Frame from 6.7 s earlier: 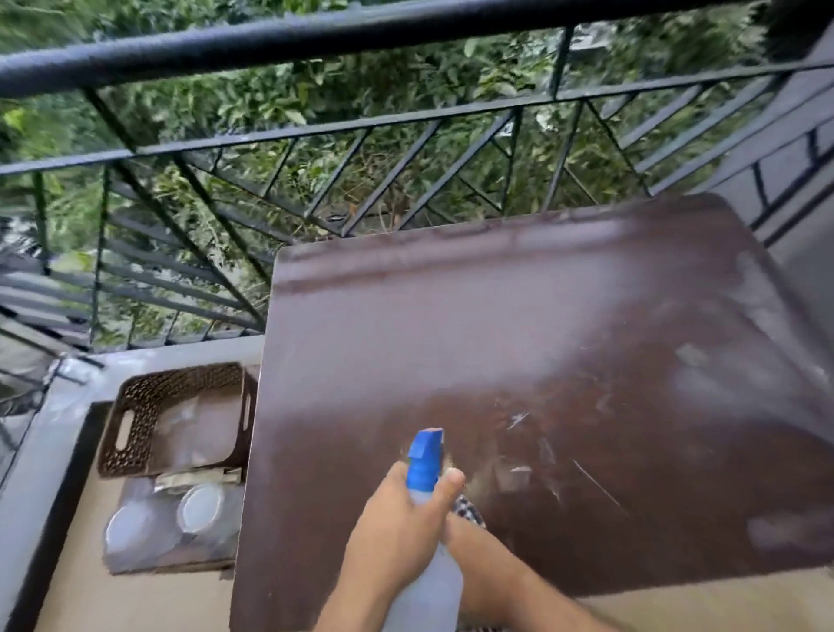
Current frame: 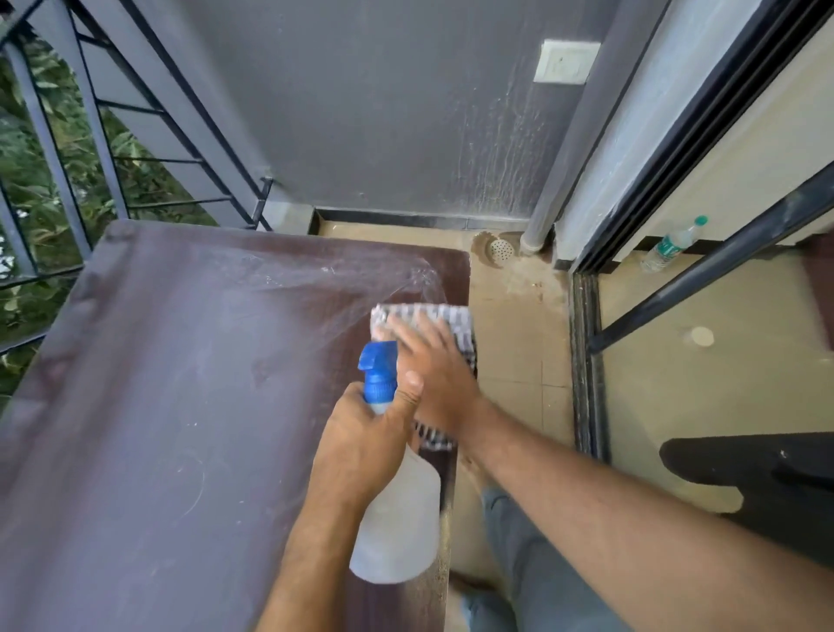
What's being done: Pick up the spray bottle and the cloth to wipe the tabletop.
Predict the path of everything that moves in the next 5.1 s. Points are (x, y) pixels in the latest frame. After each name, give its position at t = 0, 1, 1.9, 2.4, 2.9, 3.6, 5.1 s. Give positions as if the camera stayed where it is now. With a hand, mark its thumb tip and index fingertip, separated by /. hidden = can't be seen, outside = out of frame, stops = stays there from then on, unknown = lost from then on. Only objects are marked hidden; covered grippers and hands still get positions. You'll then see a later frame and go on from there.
spray bottle with blue nozzle: (391, 476) (393, 381) (364, 371) (344, 417) (339, 446) (311, 505) (266, 473)
checkered cloth: (427, 371) (436, 351) (409, 300) (404, 329) (364, 294) (402, 389) (355, 399)
left hand: (409, 365)/(397, 409) (396, 279)/(391, 336) (349, 276)/(359, 330) (312, 322)/(333, 372) (310, 352)/(329, 394) (282, 397)/(299, 437) (218, 388)/(246, 424)
right hand: (394, 364)/(388, 322) (392, 350)/(392, 311) (381, 289)/(374, 251) (379, 331)/(364, 288) (338, 290)/(323, 254) (377, 390)/(357, 353) (338, 404)/(308, 378)

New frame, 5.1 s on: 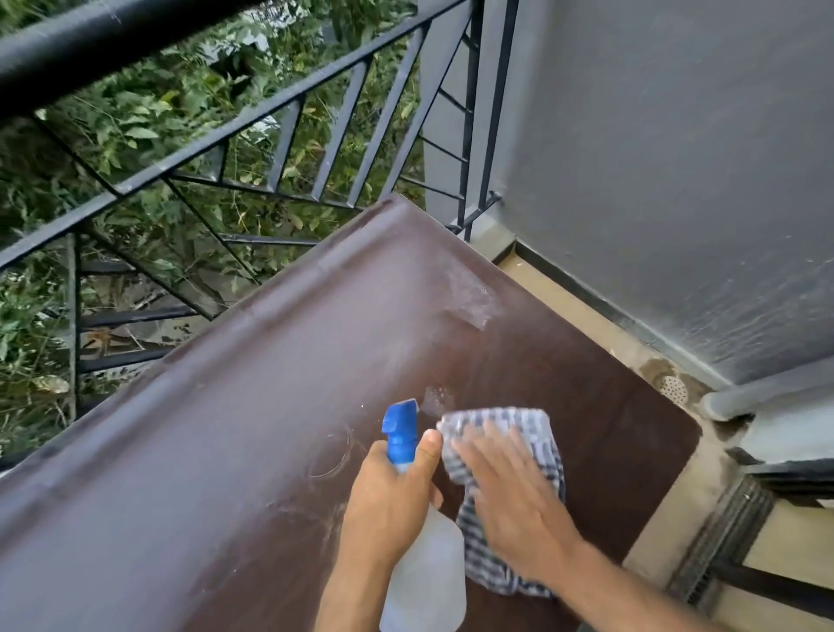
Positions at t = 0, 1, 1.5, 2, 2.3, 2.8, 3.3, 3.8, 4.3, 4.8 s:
spray bottle with blue nozzle: (418, 530) (419, 516) (448, 416) (454, 380) (444, 387) (439, 388) (429, 397) (431, 409) (394, 506) outside
checkered cloth: (504, 495) (493, 503) (507, 451) (521, 402) (490, 329) (521, 422) (464, 299) (475, 355) (449, 312) (384, 494)
left hand: (425, 423)/(418, 461) (428, 422)/(418, 461) (458, 330)/(451, 378) (463, 300)/(450, 351) (451, 302)/(445, 347) (445, 302)/(437, 353) (429, 307)/(424, 358) (431, 321)/(426, 363) (385, 409)/(386, 451) (275, 557)/(282, 590)
right hand: (485, 485)/(473, 440) (473, 508)/(445, 469) unknown

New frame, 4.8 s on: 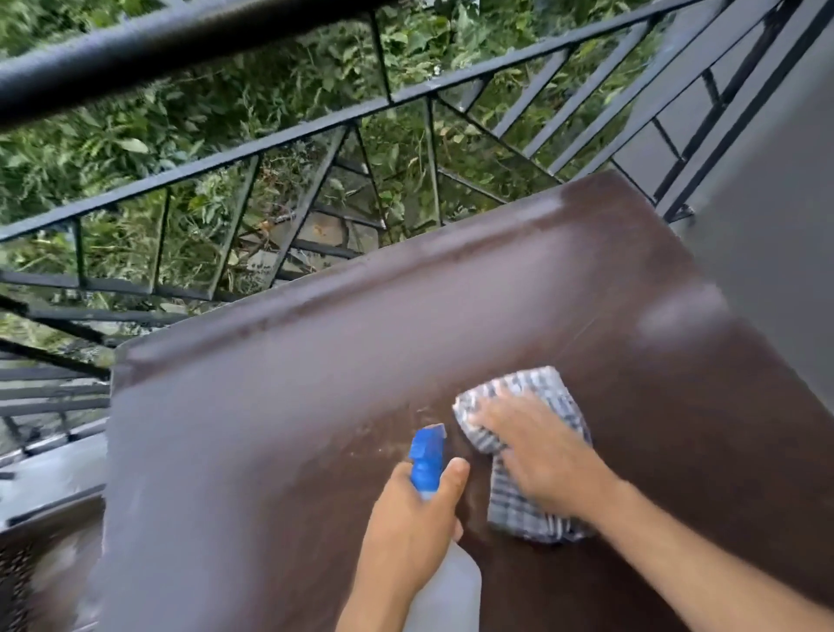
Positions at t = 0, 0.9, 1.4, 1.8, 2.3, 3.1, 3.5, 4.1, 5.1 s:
spray bottle with blue nozzle: (438, 550) outside outside outside outside outside outside outside outside
checkered cloth: (526, 451) (397, 489) (400, 557) (363, 535) (412, 629) (362, 611) (363, 620) outside (86, 593)
left hand: (450, 453)/(440, 484) (284, 618)/outside outside outside outside outside outside outside outside
right hand: (512, 449)/(479, 410) (360, 501)/(345, 461) (353, 591)/(342, 549) (318, 567)/(302, 532) outside outside outside/(286, 624) (280, 576)/(260, 575) (84, 568)/(44, 574)

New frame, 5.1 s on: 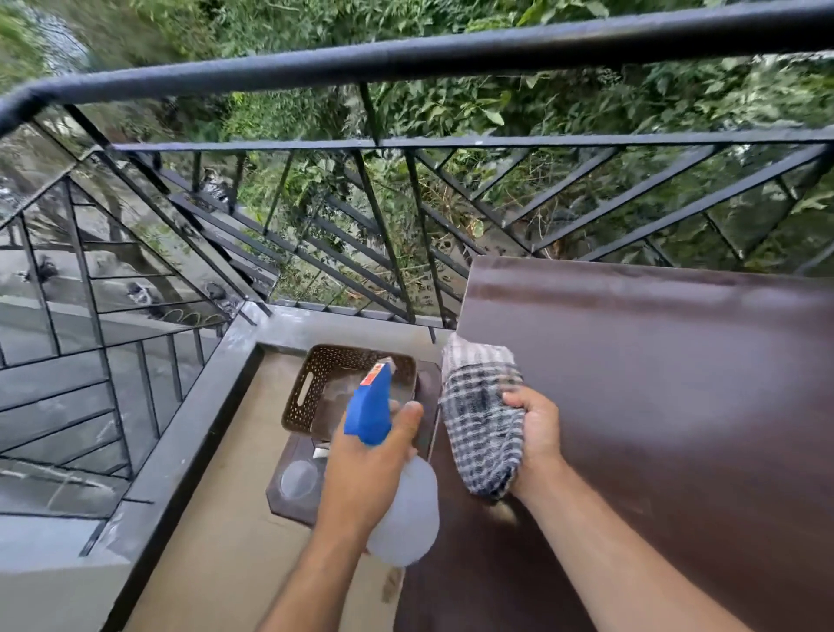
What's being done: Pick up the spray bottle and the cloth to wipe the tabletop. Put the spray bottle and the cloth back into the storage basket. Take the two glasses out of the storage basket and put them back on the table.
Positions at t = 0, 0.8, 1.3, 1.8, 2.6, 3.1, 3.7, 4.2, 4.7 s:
spray bottle with blue nozzle: (395, 476) (315, 381) (320, 398) stops
checkered cloth: (481, 417) (372, 398) (377, 405) (372, 402) (381, 407) stops
clear smooth drinking glass: (302, 481) (302, 481) (302, 481) (302, 481) (302, 481) (305, 483) (299, 481) (276, 458) (326, 396)
clear faceted drinking glass: (364, 490) (364, 490) (364, 490) (364, 490) (364, 490) (366, 491) (375, 492) (382, 445) (452, 398)
left hand: (410, 404)/(402, 420) (323, 363)/(316, 362) (328, 387)/(321, 386) (329, 405)/(313, 382) (311, 490)/(279, 458) (324, 506)/(289, 466) (317, 498)/(294, 461) (298, 482)/(272, 437) (351, 423)/(316, 380)
right hand: (502, 399)/(471, 386) (358, 392)/(362, 391) (378, 401)/(384, 393) (383, 414)/(406, 380) (374, 460)/(391, 457) (322, 494)/(387, 472) (332, 499)/(378, 469) (328, 466)/(373, 427) (390, 415)/(449, 378)

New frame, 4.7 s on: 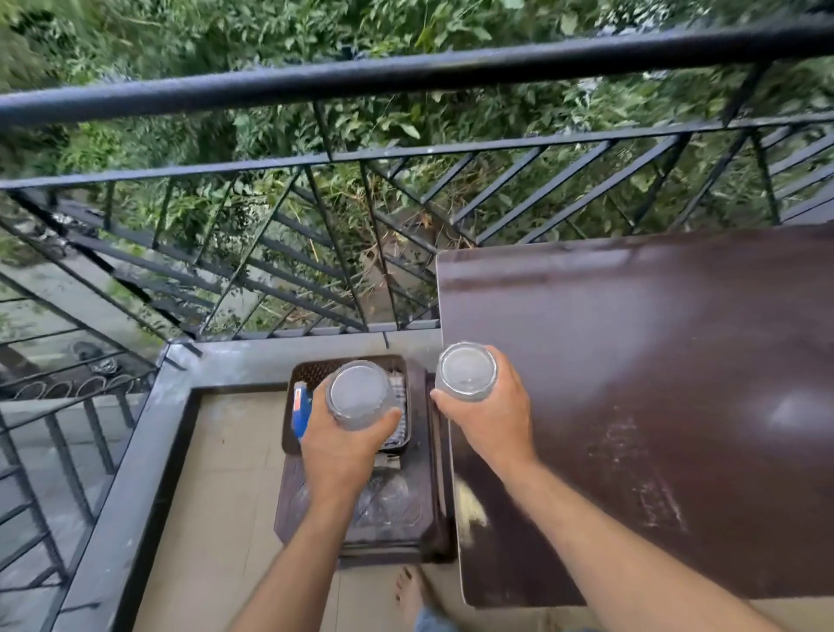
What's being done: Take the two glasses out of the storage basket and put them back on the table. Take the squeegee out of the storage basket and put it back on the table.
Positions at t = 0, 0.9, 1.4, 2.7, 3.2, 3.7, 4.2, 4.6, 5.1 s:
clear smooth drinking glass: (361, 396) (587, 361) (626, 347) (627, 345) (637, 346) (637, 346) (637, 346) hidden hidden
clear faceted drinking glass: (467, 374) (696, 343) (741, 344) (737, 346) (764, 341) (764, 341) hidden hidden hidden
left hand: (394, 414)/(350, 382) (646, 374)/(597, 341) (688, 358)/(638, 323) (705, 358)/(617, 317) (566, 358)/(544, 325) (405, 426)/(387, 390) (327, 479)/(298, 456) (314, 481)/(305, 466) (319, 464)/(326, 466)
right hand: (433, 396)/(474, 352) (708, 349)/(741, 313) (759, 345)/(791, 312) (772, 341)/(805, 312) (780, 278)/(787, 274) (558, 307)/(557, 306) (405, 394)/(404, 385) (419, 449)/(429, 409) (403, 476)/(402, 457)

